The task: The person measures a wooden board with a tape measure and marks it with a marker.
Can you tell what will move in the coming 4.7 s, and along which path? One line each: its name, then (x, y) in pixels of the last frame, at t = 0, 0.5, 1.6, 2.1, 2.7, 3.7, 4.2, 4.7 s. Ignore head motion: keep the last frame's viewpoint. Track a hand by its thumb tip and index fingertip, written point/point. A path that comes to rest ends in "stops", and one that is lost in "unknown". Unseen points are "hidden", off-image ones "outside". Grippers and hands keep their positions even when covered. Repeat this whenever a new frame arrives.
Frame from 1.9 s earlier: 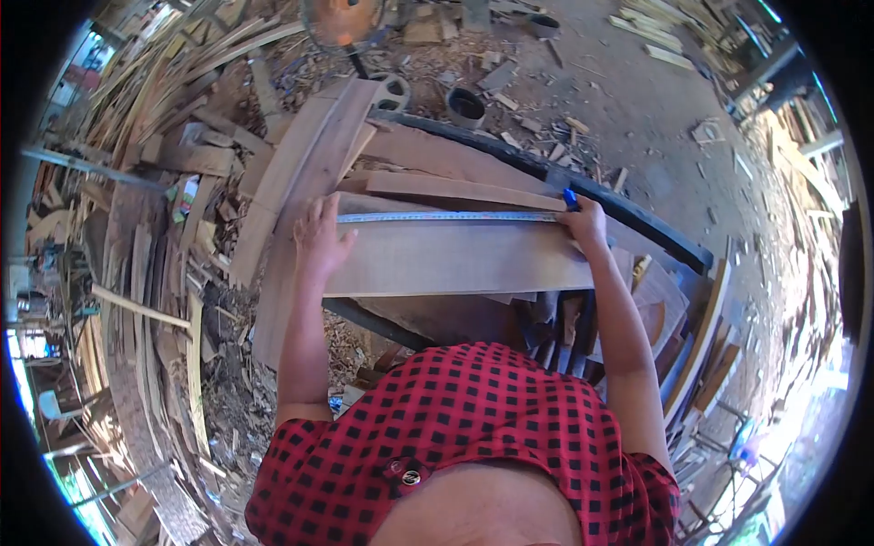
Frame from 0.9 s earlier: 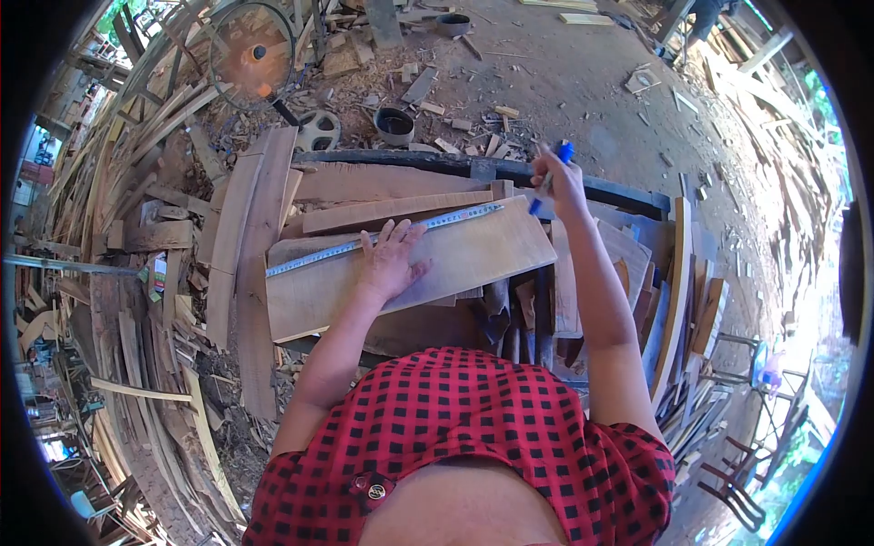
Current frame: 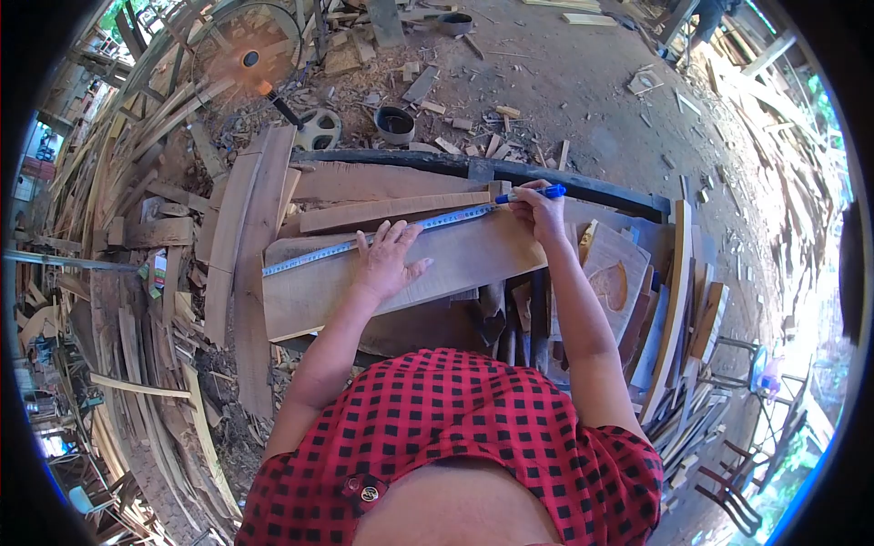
light wooden board: (432, 265) (432, 265) (432, 265) (404, 263) (404, 267) (439, 280) (416, 288) (345, 328)
tape measure strip: hidden hidden (357, 245) (453, 101) (494, 145) (544, 181) (373, 213) (298, 332)
blue marker: (533, 194) (533, 195) (477, 204) (562, 215) (577, 262) (615, 300) (534, 205) (351, 196)
right hand: (519, 188)/(523, 189) (520, 190)/(524, 190) (476, 221)/(476, 202) (538, 208)/(540, 207) (555, 251)/(560, 248) (600, 292)/(603, 291) (521, 219)/(523, 214) (359, 214)/(362, 208)

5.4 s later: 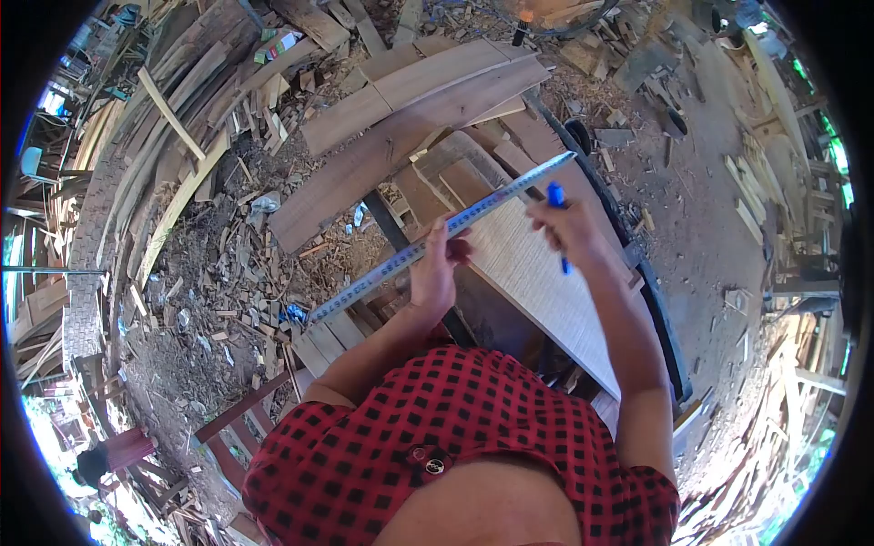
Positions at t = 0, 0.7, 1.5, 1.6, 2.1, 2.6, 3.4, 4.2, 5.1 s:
tape measure strip: (444, 229) (515, 182) (516, 169) (516, 170) (505, 181) stops
blue marker: (560, 225) (564, 175) (538, 207) (537, 207) (517, 180) (529, 206) (520, 209) (530, 203) (529, 205)
left hand: (437, 223)/(455, 215) (410, 226)/(436, 239) (466, 229)/(464, 230) (466, 229)/(464, 229) (453, 225)/(453, 232) (459, 268)/(456, 253) (447, 265)/(447, 258) (457, 257)/(448, 254) (454, 260)/(448, 256)
right hand: (535, 206)/(537, 216) (548, 147)/(554, 153) (514, 188)/(521, 198) (510, 187)/(519, 197) (500, 193)/(506, 198) (510, 187)/(514, 191) (499, 189)/(504, 192) (504, 186)/(511, 192) (503, 192)/(509, 197)

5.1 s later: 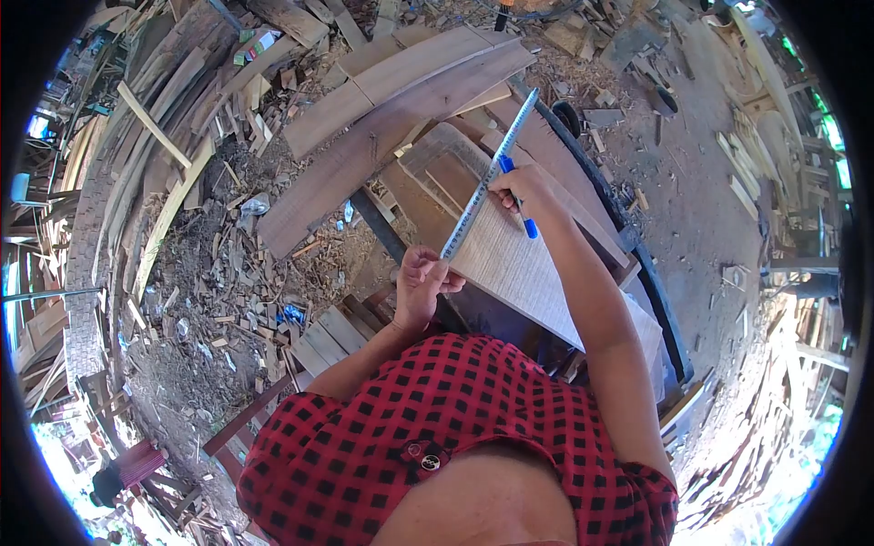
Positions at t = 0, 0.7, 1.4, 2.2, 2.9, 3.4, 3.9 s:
tape measure strip: (492, 172) (493, 172) (547, 193) (679, 297) (683, 312) (679, 314) (673, 320)
blue marker: (519, 197) (520, 197) (572, 225) (660, 417) (634, 411) (636, 407) (648, 400)
left hand: (444, 260)/(438, 256) (444, 261)/(437, 255) (519, 256)/(508, 239) (670, 315)/(665, 318) (667, 319)/(660, 320) (664, 323)/(658, 322) (658, 321)/(651, 312)
right hand: (491, 185)/(498, 190) (495, 186)/(501, 191) (552, 210)/(556, 213) (667, 395)/(665, 393) (646, 392)/(643, 393) stops

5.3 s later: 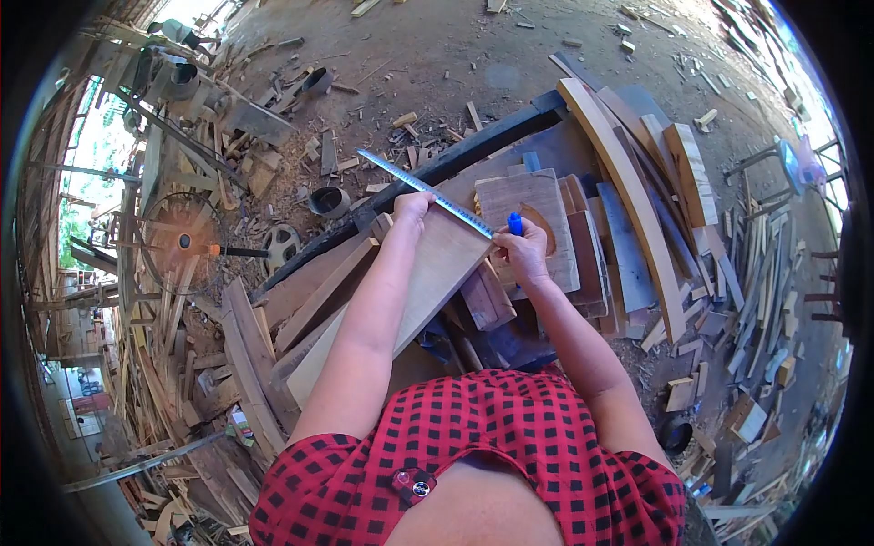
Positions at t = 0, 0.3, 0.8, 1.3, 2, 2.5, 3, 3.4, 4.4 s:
tape measure strip: (426, 191) (427, 192) (426, 191) (370, 189) (307, 389) (362, 357) (391, 327) (350, 354) (342, 340)
blue marker: (516, 227) (516, 226) (515, 225) (515, 246) (401, 325) (443, 280) (489, 241) (467, 242) (456, 240)
left hand: (433, 196)/(432, 196) (431, 196)/(432, 195) (436, 198)/(433, 198) (406, 199)/(413, 208) (317, 381)/(327, 375) (298, 445)/(302, 436) (297, 416)/(294, 410) (298, 416)/(291, 412) (293, 405)/(288, 403)
right hand: (495, 235)/(500, 234) (495, 234)/(499, 234) (495, 235)/(499, 234) (495, 238)/(496, 236) (391, 329)/(387, 325) (435, 282)/(427, 275) (475, 239)/(469, 232) (454, 243)/(448, 237) (432, 237)/(429, 230)

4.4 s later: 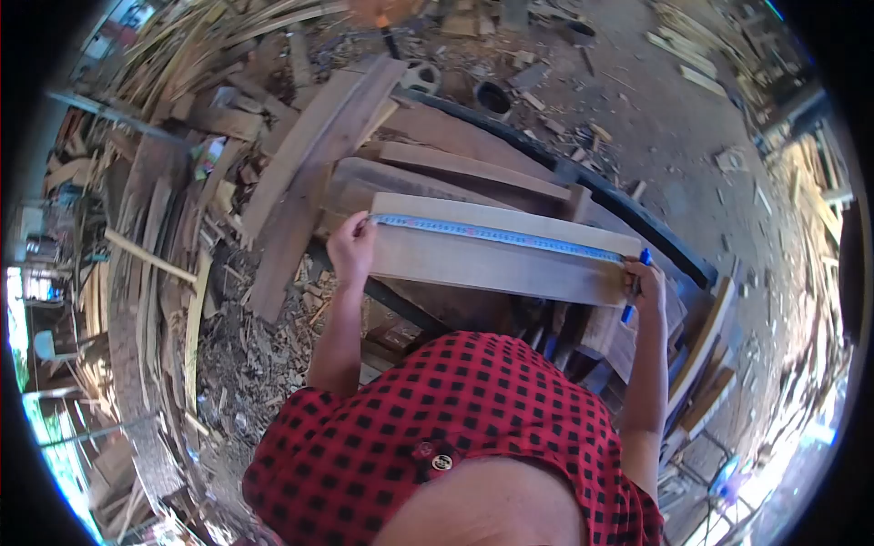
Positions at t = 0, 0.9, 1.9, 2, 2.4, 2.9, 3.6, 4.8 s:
tape measure strip: (500, 236) (502, 215) (515, 215) (517, 215) (521, 215) (522, 216) (530, 218) (520, 217)
blue marker: (636, 285) (630, 270) (623, 244) (623, 244) (640, 273) (638, 273) (643, 268) (647, 281)
left hand: (370, 222)/(364, 213) (374, 202)/(373, 192) (392, 192)/(380, 197) (394, 193)/(380, 198) (393, 194)/(378, 196) (394, 193)/(377, 195) (417, 216)/(394, 198) (410, 218)/(403, 198)

